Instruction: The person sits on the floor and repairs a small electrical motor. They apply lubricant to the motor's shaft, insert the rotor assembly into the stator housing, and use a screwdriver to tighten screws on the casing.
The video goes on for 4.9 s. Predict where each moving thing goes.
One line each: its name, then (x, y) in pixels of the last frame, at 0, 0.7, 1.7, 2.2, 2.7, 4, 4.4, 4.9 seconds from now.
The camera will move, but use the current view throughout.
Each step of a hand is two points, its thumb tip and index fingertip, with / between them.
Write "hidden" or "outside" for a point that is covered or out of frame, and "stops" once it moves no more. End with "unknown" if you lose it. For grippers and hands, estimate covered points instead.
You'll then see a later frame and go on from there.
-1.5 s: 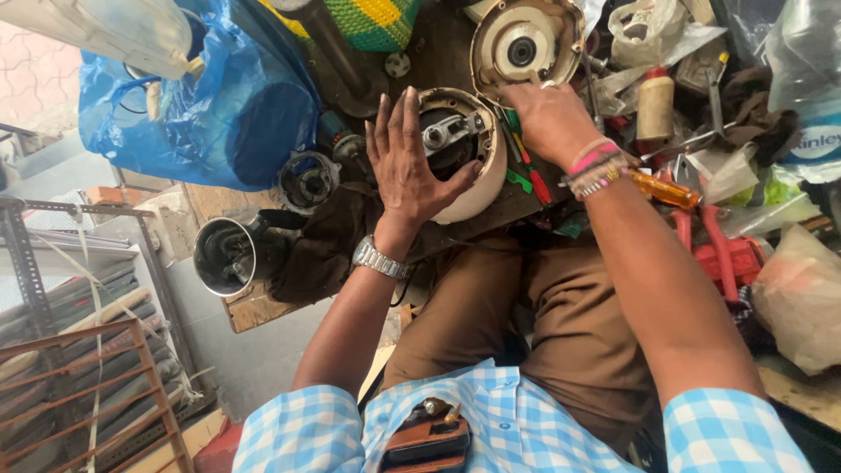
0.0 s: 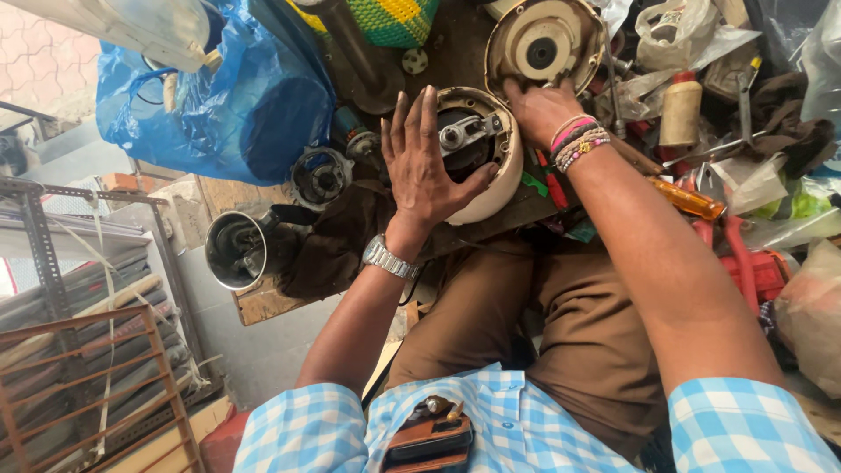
right hand: (518, 112)/(511, 83) (534, 102)/(537, 67) (498, 119)/(506, 99) (496, 135)/(491, 108) (493, 130)/(500, 116) (493, 130)/(496, 108) (580, 71)/(587, 58) (539, 138)/(569, 89)

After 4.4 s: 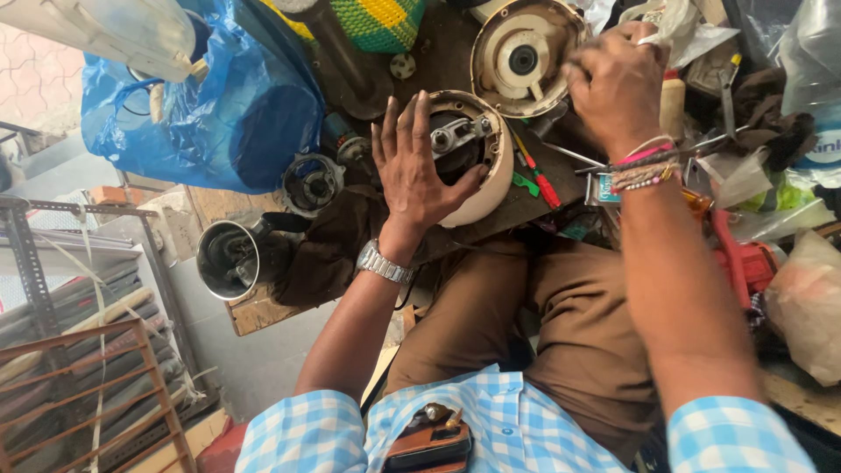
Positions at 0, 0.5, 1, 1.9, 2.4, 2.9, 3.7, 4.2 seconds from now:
right hand: (566, 69)/(572, 55) (529, 136)/(557, 87) (523, 136)/(553, 74) (545, 140)/(567, 88) (536, 142)/(555, 78) (528, 132)/(542, 63) (520, 132)/(540, 64) (529, 133)/(572, 68)

